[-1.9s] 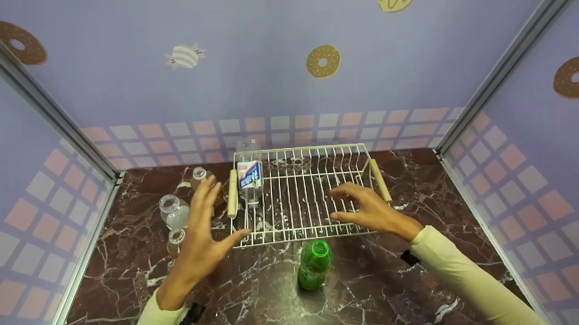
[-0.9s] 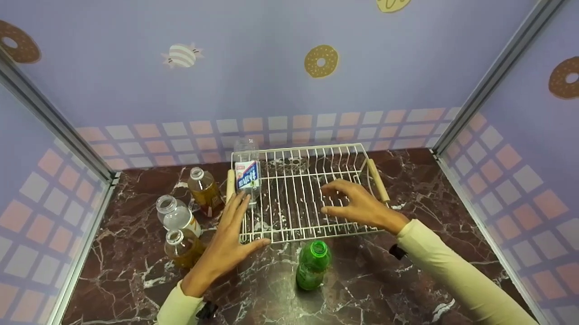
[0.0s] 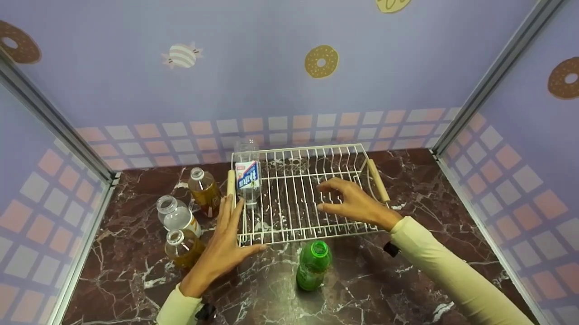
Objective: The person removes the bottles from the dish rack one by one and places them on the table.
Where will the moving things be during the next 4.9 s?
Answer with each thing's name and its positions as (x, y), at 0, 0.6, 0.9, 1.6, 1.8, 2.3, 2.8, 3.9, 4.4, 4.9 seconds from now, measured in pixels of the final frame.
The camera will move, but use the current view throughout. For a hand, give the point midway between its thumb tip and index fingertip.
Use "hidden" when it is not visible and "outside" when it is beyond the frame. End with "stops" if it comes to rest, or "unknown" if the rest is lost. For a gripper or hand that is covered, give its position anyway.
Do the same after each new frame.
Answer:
right hand: (314, 195) (311, 193) (308, 191) (299, 180) (295, 178) (284, 176) (270, 175) (259, 170) (253, 168) (252, 170)

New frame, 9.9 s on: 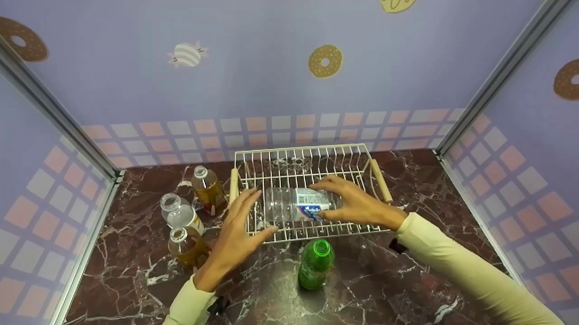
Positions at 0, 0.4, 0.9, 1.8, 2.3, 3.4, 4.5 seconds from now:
clear plastic bottle with blue and white label: (298, 204) (299, 204) (296, 210) (295, 214) (282, 219) (270, 261) (284, 269)
left hand: (267, 206) (274, 202) (287, 207) (292, 212) (278, 220) (269, 255) (283, 264)
right hand: (312, 198) (313, 198) (308, 204) (301, 207) (321, 179) (328, 184) (328, 188)

